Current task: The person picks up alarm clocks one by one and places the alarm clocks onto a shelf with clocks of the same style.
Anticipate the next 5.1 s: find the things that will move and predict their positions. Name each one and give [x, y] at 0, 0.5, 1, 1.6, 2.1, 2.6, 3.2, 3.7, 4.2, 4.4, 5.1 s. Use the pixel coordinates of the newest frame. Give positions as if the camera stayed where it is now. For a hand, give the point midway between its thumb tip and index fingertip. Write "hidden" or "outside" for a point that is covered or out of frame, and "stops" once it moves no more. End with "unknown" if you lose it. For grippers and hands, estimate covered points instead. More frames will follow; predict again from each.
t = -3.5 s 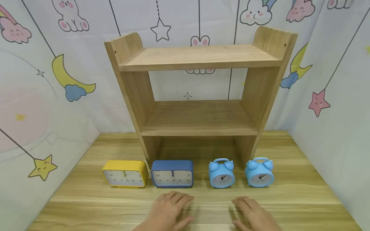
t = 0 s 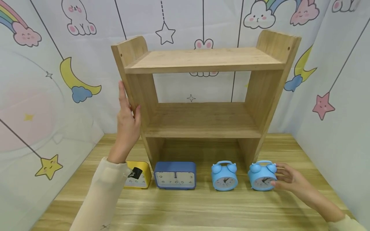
light blue twin-bell alarm clock: [262, 178] [263, 178] [262, 178] [262, 179] [262, 179] [262, 179] [262, 180] [261, 180] [260, 180] [258, 179] [252, 175]
right hand: [268, 171] [267, 172] [267, 173] [268, 174] [269, 175] [270, 175] [271, 176] [270, 176] [267, 176] [266, 175] [260, 172]

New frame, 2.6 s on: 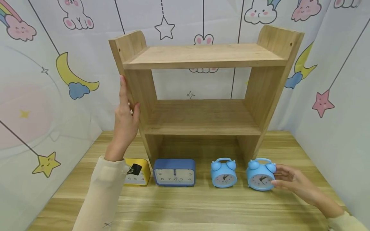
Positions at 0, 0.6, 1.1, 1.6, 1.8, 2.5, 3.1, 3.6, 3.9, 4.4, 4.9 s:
light blue twin-bell alarm clock: [261, 176] [261, 177] [261, 177] [259, 177] [258, 176] [252, 172] [246, 169] [240, 165] [237, 164] [233, 161] [229, 158]
right hand: [269, 172] [270, 174] [269, 173] [266, 174] [266, 173] [260, 169] [255, 166] [250, 162] [246, 160] [243, 158] [238, 154]

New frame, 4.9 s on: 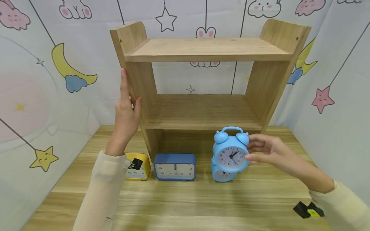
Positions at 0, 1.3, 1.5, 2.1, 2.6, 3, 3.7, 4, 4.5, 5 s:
light blue twin-bell alarm clock: [231, 153] [209, 142] [205, 139] [199, 133] [192, 125] [188, 120] [177, 107] [172, 101] [169, 86] [169, 65]
right hand: [240, 150] [218, 139] [214, 136] [208, 130] [201, 122] [197, 118] [188, 103] [183, 97] [181, 82] [181, 60]

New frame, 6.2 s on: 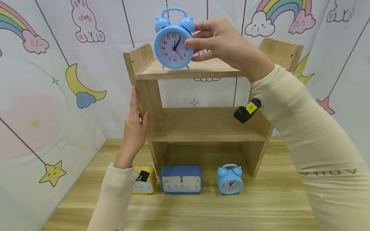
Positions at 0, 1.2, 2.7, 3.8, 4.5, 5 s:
right hand: [183, 41] [177, 44] [195, 40] [215, 55] [230, 73] [238, 98]

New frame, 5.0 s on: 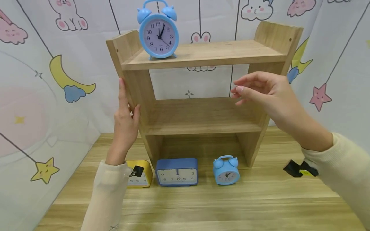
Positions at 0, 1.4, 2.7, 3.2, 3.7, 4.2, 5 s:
right hand: [232, 89] [241, 146] [232, 166] [233, 168] stops

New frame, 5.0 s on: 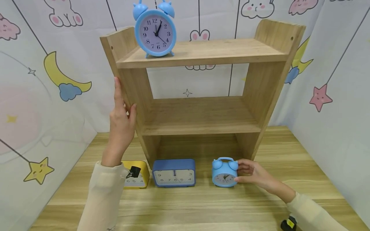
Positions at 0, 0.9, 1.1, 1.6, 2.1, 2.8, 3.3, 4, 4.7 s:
light blue twin-bell alarm clock: [225, 174] [227, 174] [227, 174] [229, 173] [229, 171] [232, 166] [233, 163] [236, 158] [237, 153]
right hand: [230, 171] [232, 171] [233, 170] [235, 169] [236, 166] [239, 163] [240, 160] [244, 154] [245, 149]

